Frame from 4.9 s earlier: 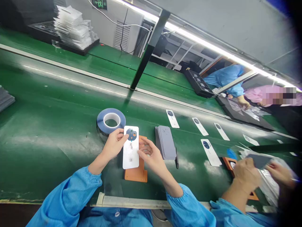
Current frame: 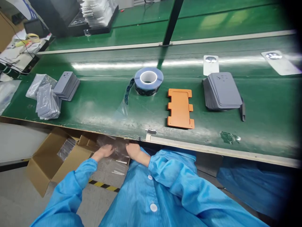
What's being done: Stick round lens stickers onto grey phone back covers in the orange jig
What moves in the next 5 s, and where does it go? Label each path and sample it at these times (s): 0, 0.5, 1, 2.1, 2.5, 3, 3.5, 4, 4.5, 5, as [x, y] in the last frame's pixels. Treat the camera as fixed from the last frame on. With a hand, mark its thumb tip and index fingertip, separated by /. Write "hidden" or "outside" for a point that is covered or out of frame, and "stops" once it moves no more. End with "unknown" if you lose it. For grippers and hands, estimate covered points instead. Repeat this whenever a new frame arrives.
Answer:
blue roll of lens stickers: [149, 80] [149, 80] [149, 80] [152, 77] [155, 72] [155, 75] stops
round black lens sticker: hidden hidden hidden hidden [151, 108] [151, 107] [159, 107] [189, 96] [183, 101] [183, 101]
clear plastic backing film: [118, 150] [112, 151] [124, 146] hidden hidden hidden hidden hidden hidden hidden
left hand: [116, 150]/[115, 147] [109, 143]/[107, 140] [127, 131]/[123, 136] [144, 104]/[132, 97] [155, 107]/[152, 106] [153, 98]/[153, 106] [153, 97]/[151, 105] [180, 100]/[175, 92] [174, 103]/[169, 92] [176, 101]/[171, 92]
right hand: [130, 149]/[128, 148] [118, 169]/[115, 166] [133, 168]/[132, 167] [200, 127]/[196, 123] [169, 107]/[167, 104] [158, 106]/[154, 104] [170, 107]/[167, 109] [195, 95]/[193, 94] [191, 100]/[189, 97] [191, 99]/[190, 97]

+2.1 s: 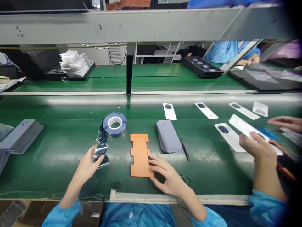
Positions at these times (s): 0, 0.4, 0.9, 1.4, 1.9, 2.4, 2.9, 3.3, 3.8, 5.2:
phone back cover, white outside and grey inside: hidden hidden hidden hidden hidden hidden hidden hidden [165, 126] [141, 159]
round black lens sticker: hidden [110, 161] [110, 159] [116, 158] [141, 143] [139, 146] [139, 146] [140, 146] [140, 147] hidden
left hand: [104, 155]/[96, 145] [111, 162]/[112, 156] [110, 151]/[114, 155] [110, 150]/[112, 154] [136, 147]/[133, 138] [133, 149]/[129, 137] [134, 147]/[131, 137] [134, 147]/[131, 137] [134, 148]/[131, 138] [136, 160]/[131, 143]
right hand: [153, 175]/[150, 171] [123, 160]/[122, 156] [115, 158]/[112, 157] [123, 160]/[122, 162] [145, 144]/[145, 141] [145, 146]/[143, 143] [144, 146]/[144, 143] [144, 145]/[146, 144] [161, 133]/[160, 129] [142, 148]/[138, 140]

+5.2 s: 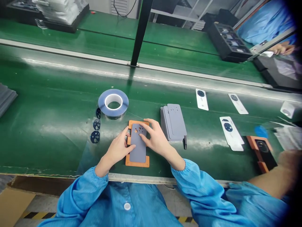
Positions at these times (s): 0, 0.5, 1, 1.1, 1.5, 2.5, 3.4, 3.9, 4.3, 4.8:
phone back cover, white outside and grey inside: [138, 144] [139, 146] [139, 146] [130, 149] [134, 125] [154, 89] stops
blue roll of lens stickers: [113, 103] [113, 103] [113, 103] [113, 103] [113, 103] [103, 103] [101, 101] stops
round black lens sticker: hidden hidden hidden hidden [132, 112] [176, 85] stops
round black lens sticker: hidden hidden hidden hidden hidden [97, 136] [136, 131] [139, 131] stops
left hand: [133, 146]/[129, 126] [133, 145]/[135, 129] [133, 142]/[132, 136] [130, 141]/[130, 135] [120, 135]/[117, 124] [93, 136]/[98, 133] [102, 139]/[103, 136] [132, 131]/[130, 130] stops
right hand: [142, 134]/[139, 125] [139, 139]/[135, 130] [146, 148]/[144, 136] [145, 151]/[141, 138] [143, 128]/[142, 116] [121, 99]/[119, 94] [141, 130]/[141, 132] [144, 130]/[143, 127] stops

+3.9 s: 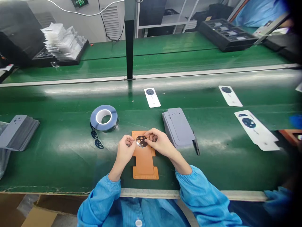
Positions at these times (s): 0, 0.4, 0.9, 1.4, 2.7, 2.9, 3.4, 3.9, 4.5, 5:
phone back cover, white outside and grey inside: hidden hidden hidden [181, 126] [144, 152] [143, 156] [142, 158] [142, 156] [126, 153] [136, 101]
round black lens sticker: [142, 141] [142, 141] [143, 140] [142, 141] hidden hidden hidden hidden [125, 140] [136, 95]
left hand: [135, 142]/[133, 142] [136, 142]/[133, 141] [136, 142]/[134, 142] [137, 143]/[134, 143] [136, 155]/[132, 143] [139, 158]/[133, 143] [136, 157]/[137, 143] [136, 155]/[136, 147] [123, 149]/[123, 141] [96, 151]/[83, 143]
right hand: [146, 140]/[145, 137] [146, 140]/[146, 137] [147, 139]/[147, 138] [147, 140]/[150, 138] [144, 141]/[143, 135] [145, 144]/[143, 136] [138, 152]/[134, 142] [147, 155]/[148, 145] [136, 160]/[135, 141] [142, 104]/[141, 100]

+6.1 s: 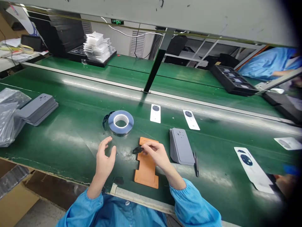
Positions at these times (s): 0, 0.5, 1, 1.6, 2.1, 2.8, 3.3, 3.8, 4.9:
phone back cover, white outside and grey inside: hidden hidden hidden hidden [182, 136] [184, 144] [193, 146] [167, 154] [154, 162]
round black lens sticker: [138, 150] [148, 149] [149, 148] [149, 149] [148, 149] [148, 149] [148, 149] [148, 149] hidden
left hand: [113, 146]/[112, 140] [143, 148]/[141, 148] [144, 148]/[141, 148] [144, 148]/[141, 149] [143, 150]/[141, 149] [140, 151]/[140, 151] [140, 151]/[140, 151] [141, 148]/[140, 150] [143, 159]/[142, 156]
right hand: [142, 146]/[141, 149] [152, 148]/[153, 148] [154, 147]/[154, 149] [155, 148]/[157, 148] [172, 142]/[169, 137] [184, 133]/[185, 129] [192, 130]/[195, 127] [173, 141]/[173, 133] [147, 154]/[143, 147]

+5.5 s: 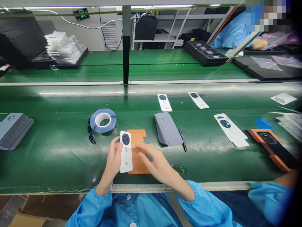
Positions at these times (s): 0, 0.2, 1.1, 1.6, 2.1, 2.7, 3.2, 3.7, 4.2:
phone back cover, white outside and grey inside: [126, 152] [125, 153] [132, 103] stops
blue roll of lens stickers: [103, 120] [103, 120] [104, 122] [105, 123] [106, 123] [107, 124] [106, 124] [96, 120] [96, 120]
round black lens sticker: [126, 139] [127, 140] [133, 98] [135, 97] stops
round black lens sticker: hidden hidden [97, 141] [104, 143] [106, 144] [121, 143] [136, 139] stops
left hand: [122, 144]/[121, 138] [122, 144]/[117, 137] [98, 146]/[98, 143] [105, 149]/[104, 143] [106, 157]/[108, 144] [98, 140]/[98, 137] [109, 133]/[104, 133] [120, 137]/[122, 134] [131, 149]/[131, 140]
right hand: [141, 154]/[135, 147] [136, 155]/[132, 145] [139, 107]/[139, 103] [107, 142]/[103, 141] [108, 148]/[104, 140] [125, 140]/[125, 143] [141, 139]/[139, 136] stops

